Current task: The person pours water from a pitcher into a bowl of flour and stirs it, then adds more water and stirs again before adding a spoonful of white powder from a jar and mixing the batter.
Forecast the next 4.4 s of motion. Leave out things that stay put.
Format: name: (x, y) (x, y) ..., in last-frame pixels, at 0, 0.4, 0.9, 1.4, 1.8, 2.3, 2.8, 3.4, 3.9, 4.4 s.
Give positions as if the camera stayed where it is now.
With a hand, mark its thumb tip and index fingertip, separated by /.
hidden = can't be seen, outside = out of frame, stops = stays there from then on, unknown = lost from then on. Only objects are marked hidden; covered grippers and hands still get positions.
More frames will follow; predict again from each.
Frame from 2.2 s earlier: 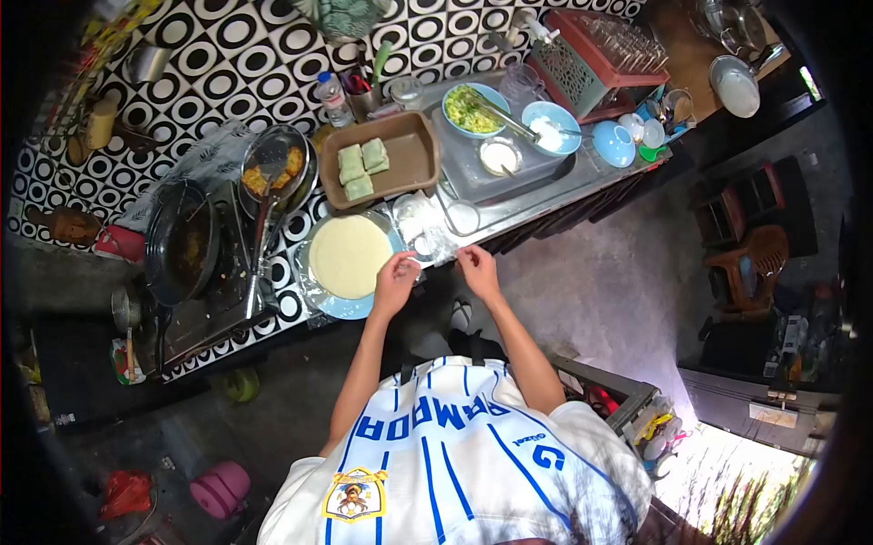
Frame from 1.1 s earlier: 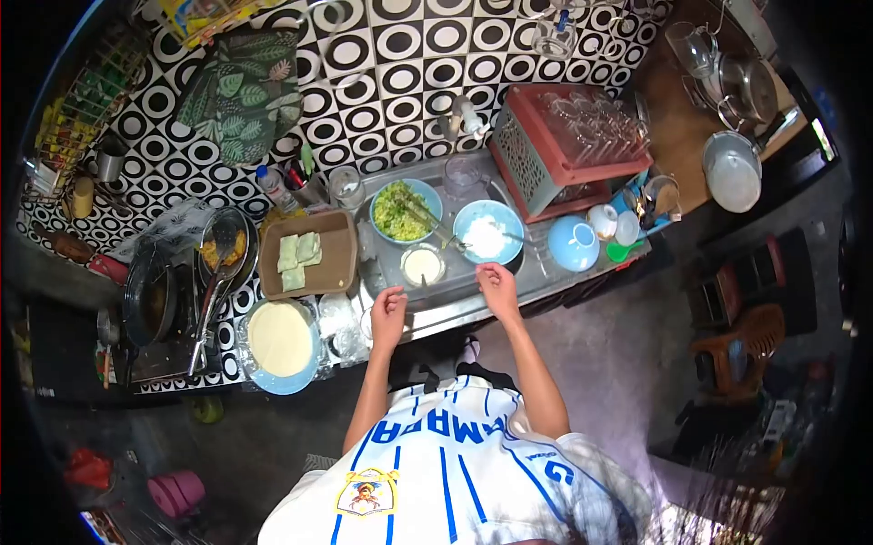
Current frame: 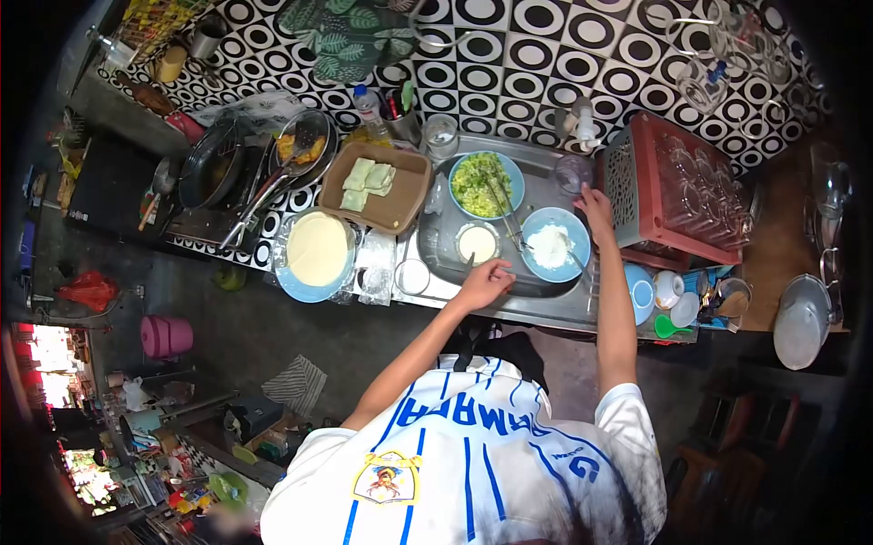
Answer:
clear purple plastic pitcher: (573, 174) (581, 188) (570, 195) (569, 197) stops
left hand: (513, 277)/(511, 266) (528, 278)/(522, 267) (528, 269)/(519, 259) stops
right hand: (583, 185)/(579, 198) (594, 201)/(589, 209) (582, 209)/(589, 213) (581, 215)/(591, 216) (578, 218)/(589, 213) (575, 219)/(586, 215) (578, 222)/(589, 216) stops

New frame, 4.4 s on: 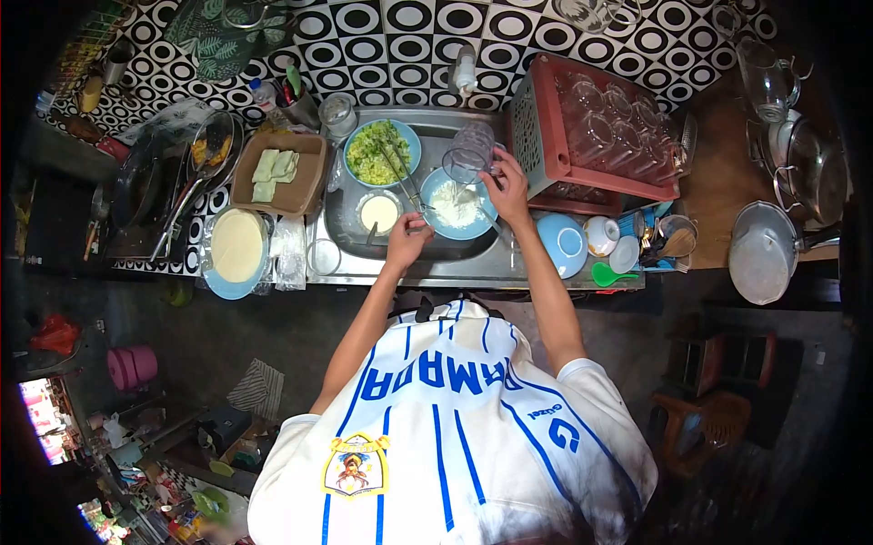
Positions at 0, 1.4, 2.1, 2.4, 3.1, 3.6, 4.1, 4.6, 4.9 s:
metal spoon: (488, 219) (485, 207) (470, 209) (466, 187) (468, 215) (479, 198) (467, 214) (464, 200) (475, 198)
right hand: (481, 173)/(491, 167) (493, 213)/(500, 207) (495, 221)/(488, 211) (485, 206)/(479, 193) (497, 232)/(485, 217) (495, 210)/(489, 200) (489, 236)/(481, 220) (484, 217)/(477, 204) (498, 221)/(488, 205)

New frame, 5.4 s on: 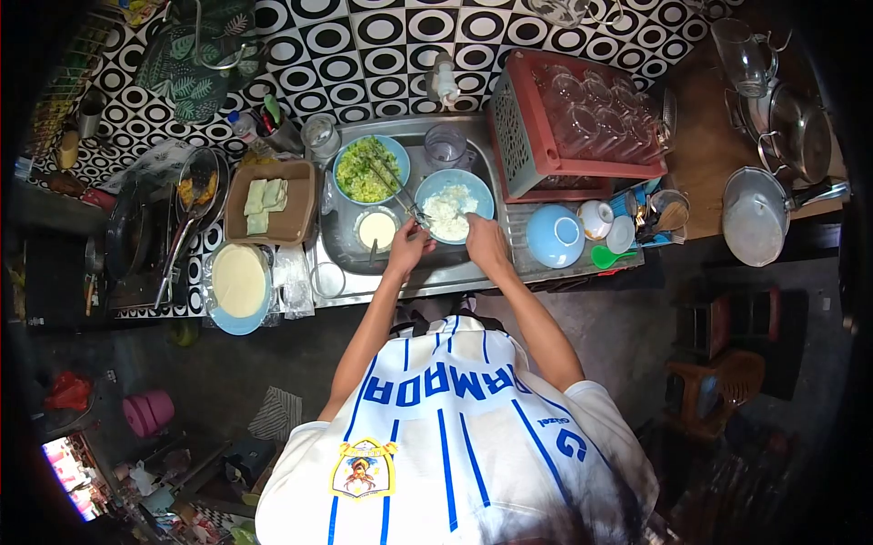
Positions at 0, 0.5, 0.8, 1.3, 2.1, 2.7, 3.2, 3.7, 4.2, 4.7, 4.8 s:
metal spoon: (460, 213) (464, 202) (446, 190) (464, 201) (465, 231) (454, 230) (465, 233) (472, 195) (456, 219) (456, 216) (463, 213)
right hand: (473, 224)/(468, 218) (485, 217)/(477, 205) (467, 210)/(458, 192) (490, 221)/(479, 204) (497, 243)/(484, 230) (480, 238)/(471, 230) (496, 243)/(483, 231) (499, 208)/(488, 194) (490, 232)/(474, 217) stops

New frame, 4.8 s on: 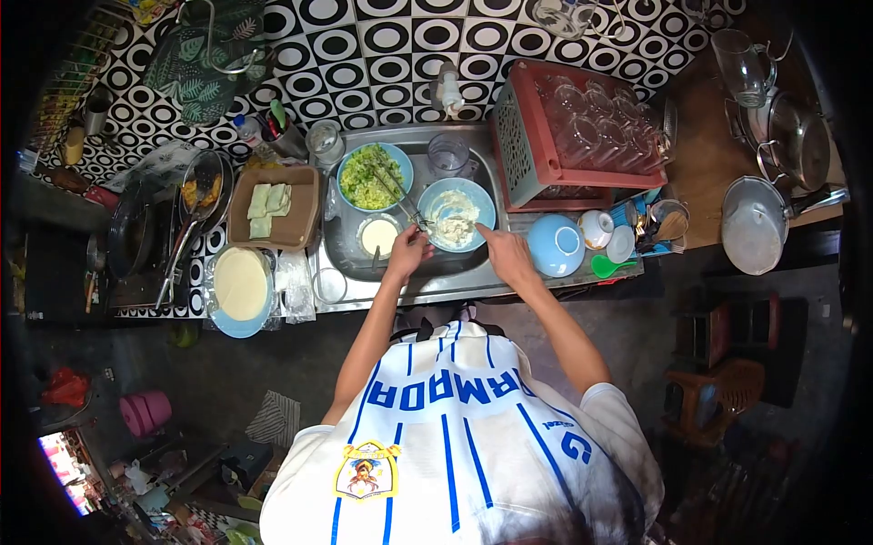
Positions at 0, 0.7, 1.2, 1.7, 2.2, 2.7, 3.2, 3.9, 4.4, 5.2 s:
clear purple plastic pitcher: (449, 154) (449, 154) (450, 157) (458, 171) (462, 176) (463, 175) (463, 175) (451, 165) (458, 166) (459, 170)
right hand: (493, 243)/(479, 227) (481, 186)/(494, 185) (460, 169)/(470, 176) (472, 192)/(482, 184) (474, 201)/(486, 189) (477, 201)/(488, 189) (478, 198)/(490, 189) (465, 176)/(477, 175) (473, 184)/(487, 181) (474, 188)/(480, 178)

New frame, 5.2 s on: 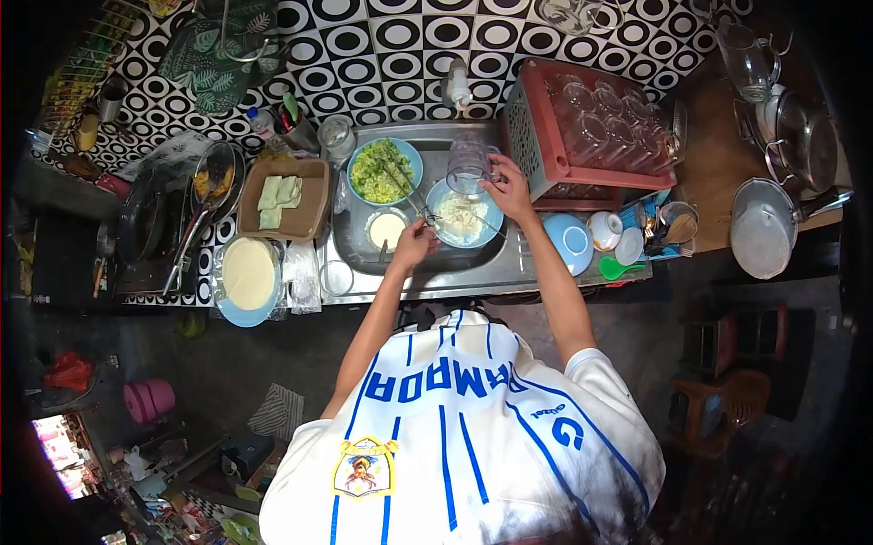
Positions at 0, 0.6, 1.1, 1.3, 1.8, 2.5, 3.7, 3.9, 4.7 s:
clear purple plastic pitcher: (468, 165) (457, 149) (447, 151) stops
metal spoon: (484, 222) (484, 222) (484, 222) (481, 216) (479, 196) (476, 214) (476, 224) (484, 227) (476, 223)
left hand: (434, 228)/(423, 219) (434, 227)/(425, 219) (437, 231)/(425, 216) (438, 231)/(425, 214) (437, 232)/(423, 216) (437, 233)/(423, 217) (440, 229)/(423, 213) (444, 223)/(418, 212) (416, 226)/(396, 213)
right hand: (483, 184)/(489, 175) (471, 149)/(471, 159) (483, 189)/(500, 181) (490, 225)/(500, 216) (503, 211)/(496, 203) (497, 227)/(490, 216) (492, 236)/(484, 230) (499, 233)/(493, 229) (492, 229)/(487, 230)

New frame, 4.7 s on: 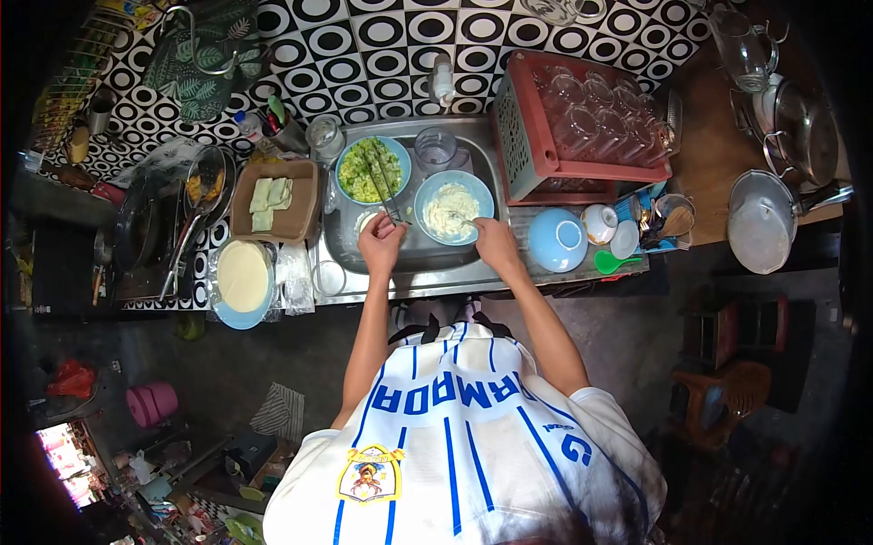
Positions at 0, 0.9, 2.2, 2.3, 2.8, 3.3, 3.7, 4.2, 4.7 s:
metal spoon: (464, 221) (453, 207) (457, 231) (467, 205) (455, 228) (472, 202) (474, 204) (481, 204) (464, 219)
left hand: (405, 225)/(385, 212) (425, 233)/(413, 216) (420, 223)/(414, 208) (423, 223)/(414, 208) stops
right hand: (482, 226)/(477, 227) (479, 220)/(466, 208) (476, 246)/(468, 230) (488, 220)/(481, 206) (474, 239)/(471, 237) (489, 215)/(484, 209) (489, 207)/(484, 202) (495, 213)/(491, 211) (482, 223)/(477, 220)

